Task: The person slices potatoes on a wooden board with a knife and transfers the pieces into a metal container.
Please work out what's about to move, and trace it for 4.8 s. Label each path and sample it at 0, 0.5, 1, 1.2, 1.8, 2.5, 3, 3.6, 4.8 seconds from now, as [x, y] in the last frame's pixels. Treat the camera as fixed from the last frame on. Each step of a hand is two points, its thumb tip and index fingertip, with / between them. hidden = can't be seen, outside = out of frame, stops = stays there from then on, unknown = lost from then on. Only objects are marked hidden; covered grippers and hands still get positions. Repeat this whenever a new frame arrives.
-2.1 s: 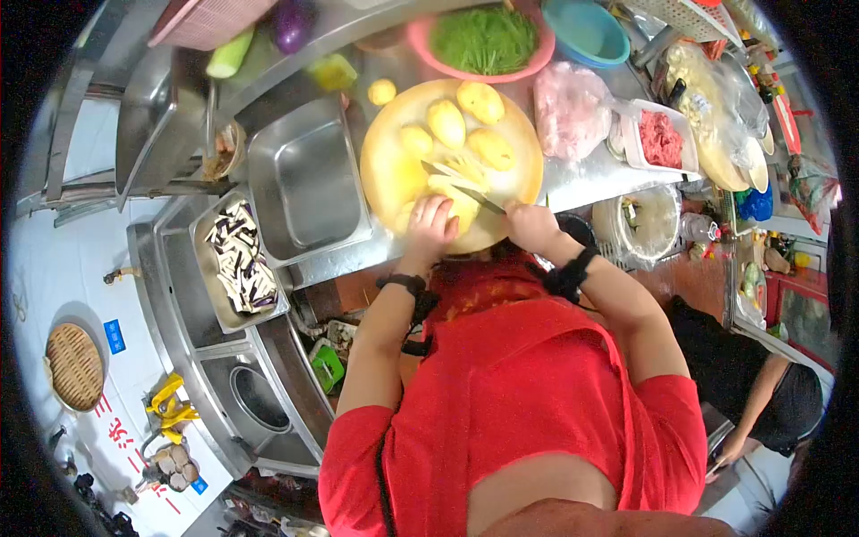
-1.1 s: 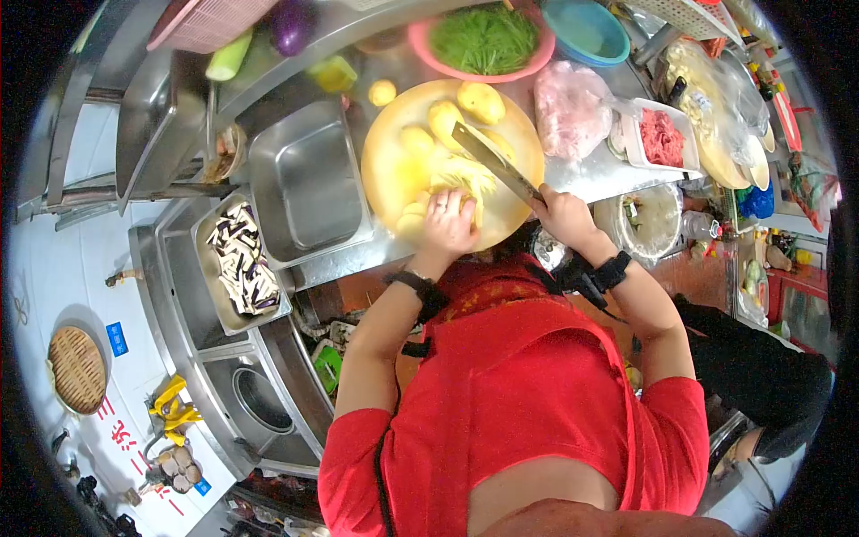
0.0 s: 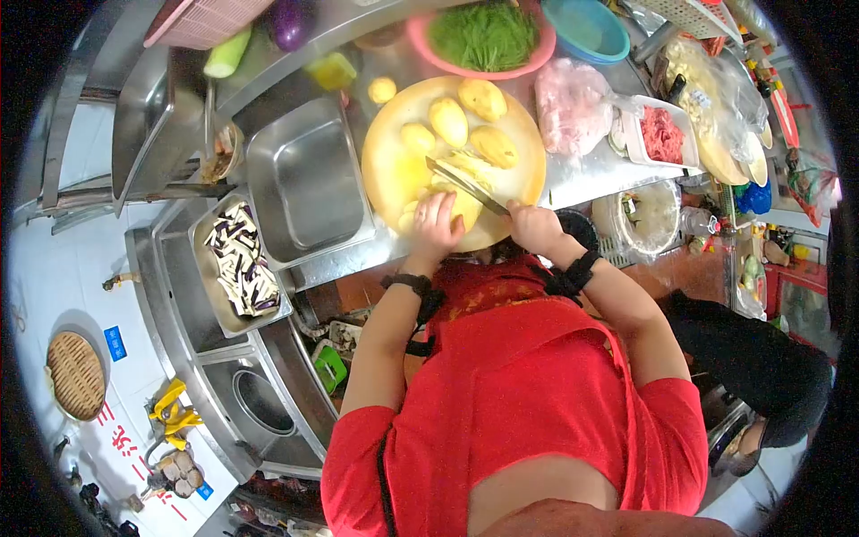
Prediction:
left hand: [456, 216]/[452, 196] [457, 217]/[453, 196] [458, 216]/[453, 196] [457, 215]/[453, 196] [456, 216]/[450, 203] [457, 216]/[451, 203] [458, 214]/[450, 205] [455, 223]/[451, 209] [460, 235]/[453, 213]

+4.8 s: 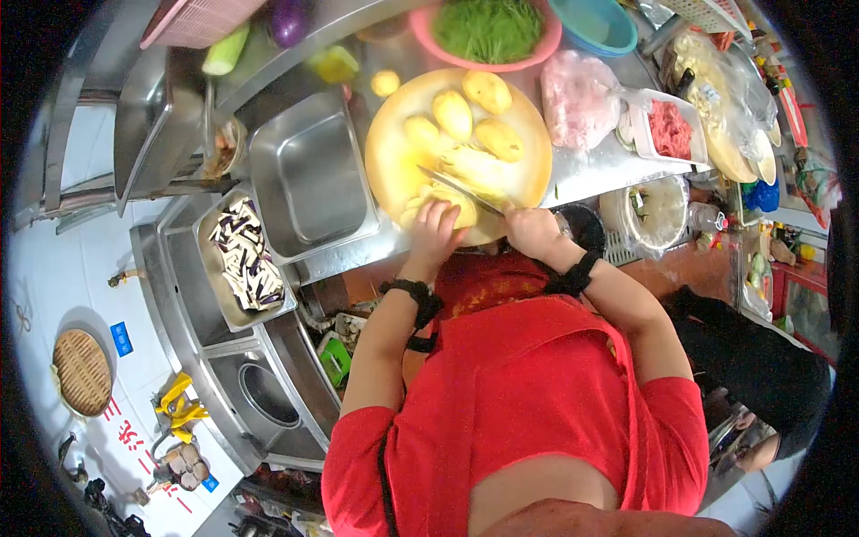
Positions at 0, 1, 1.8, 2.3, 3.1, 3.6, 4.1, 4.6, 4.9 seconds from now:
cleaver knife: [464, 191] [466, 192] [462, 192] [471, 186] [517, 132] [449, 134] [377, 170] [444, 161] [472, 191]
bunch of potato strips: [479, 169] [479, 169] [479, 169] [479, 169] [486, 182] [339, 151] [309, 200] stops
left hand: [465, 230]/[457, 207] [451, 221]/[454, 210] [453, 216]/[454, 210] [453, 217]/[454, 212] [475, 192]/[484, 163] [345, 171]/[319, 151] [351, 179]/[346, 171] [349, 194]/[346, 193] [451, 225]/[450, 215]
right hand: [509, 221]/[513, 214] [507, 221]/[513, 217] [504, 218]/[514, 211] [512, 214]/[519, 208] [557, 181]/[569, 179] [508, 176]/[516, 162] [384, 195]/[363, 184] [495, 192]/[495, 172] [517, 225]/[521, 215]

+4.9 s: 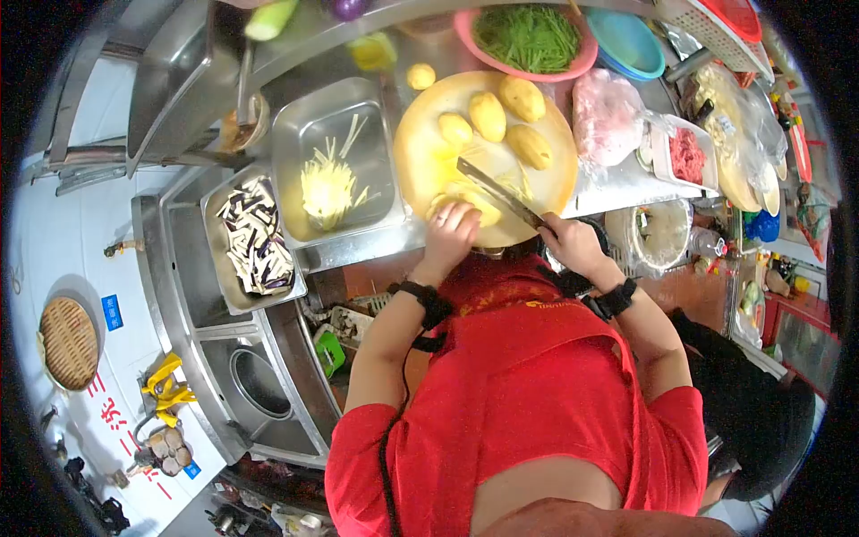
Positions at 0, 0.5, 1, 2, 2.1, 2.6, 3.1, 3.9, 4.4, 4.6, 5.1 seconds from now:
cleaver knife: [502, 193] [490, 199] [488, 194] [484, 193] [481, 198] [482, 198] [479, 200] [477, 198] [478, 197] [487, 193] [492, 192]
right hand: [543, 231]/[547, 222] [529, 232]/[537, 227] [527, 226]/[536, 221] [525, 228]/[533, 224] [521, 233]/[530, 229] [519, 229]/[530, 224] [521, 235]/[529, 231] [515, 229]/[527, 225] [515, 229]/[528, 225] [522, 227]/[532, 224] [528, 223]/[540, 219]

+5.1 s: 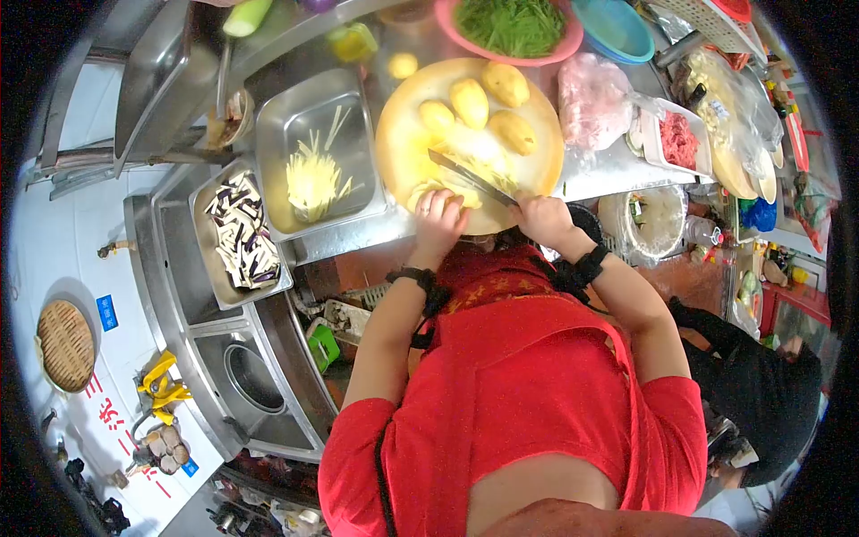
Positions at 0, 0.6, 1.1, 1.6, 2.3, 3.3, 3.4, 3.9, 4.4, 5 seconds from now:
cleaver knife: [475, 179] [465, 185] [464, 185] [457, 186] [454, 184] [456, 178] [459, 176] [455, 178] stops
left hand: [467, 211]/[461, 200] [465, 210]/[460, 203] [464, 209]/[459, 205] [445, 230]/[440, 213] [452, 223]/[451, 204] [436, 219]/[450, 204] [437, 220]/[451, 205] [445, 214]/[451, 202] stops
right hand: [513, 209]/[526, 205] [503, 217]/[514, 212] [501, 218]/[514, 214] [495, 217]/[507, 213] [497, 215]/[507, 209] [499, 211]/[509, 207] [501, 205]/[511, 200] [503, 212]/[507, 205] [494, 208]/[509, 204] [492, 214]/[503, 210]

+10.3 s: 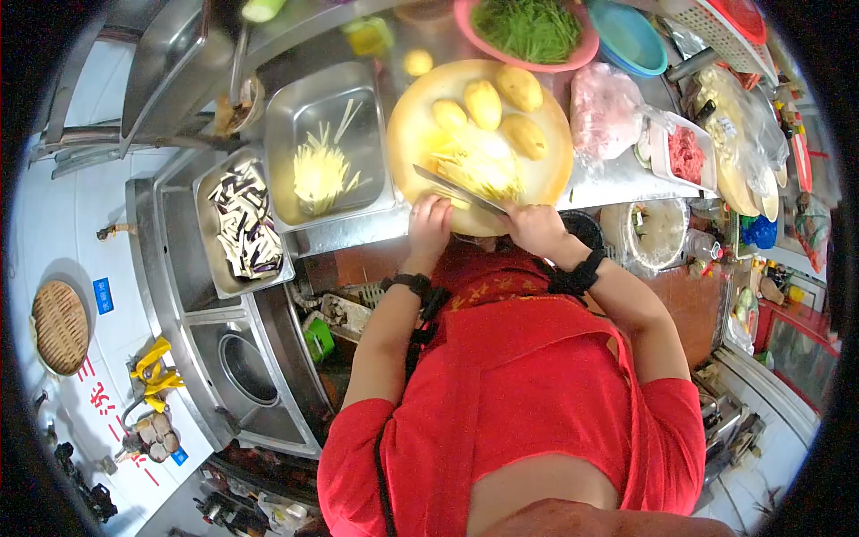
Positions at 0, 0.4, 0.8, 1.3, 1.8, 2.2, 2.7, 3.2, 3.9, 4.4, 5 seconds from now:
cleaver knife: [463, 191] [460, 193] [460, 191] [459, 189] [577, 184] [540, 184] [442, 143] [386, 153] [540, 183] [511, 185] [580, 234]
bunch of potato strips: [479, 165] [479, 165] [479, 165] [479, 165] [482, 173] [490, 170] [400, 143] [321, 162] [334, 154] stops
potato slice: hidden hidden hidden hidden hidden hidden hidden hidden [466, 147] [467, 172] [481, 183]
left hand: [451, 210]/[448, 201] [448, 210]/[445, 204] [446, 211]/[444, 206] [452, 205]/[448, 196] [488, 183]/[456, 158] [506, 179]/[492, 153] [402, 149]/[382, 131] [335, 151]/[311, 138] [475, 156]/[456, 133] [478, 187]/[474, 165] [483, 197]/[479, 173]
right hand: [500, 221]/[513, 214] [500, 223]/[512, 217] [500, 222]/[512, 217] [498, 218]/[510, 213] [631, 217]/[620, 195] [580, 212]/[565, 192] [503, 158]/[486, 146] [447, 159]/[440, 152] [574, 239]/[577, 223] [550, 234]/[549, 216] [624, 271]/[618, 252]

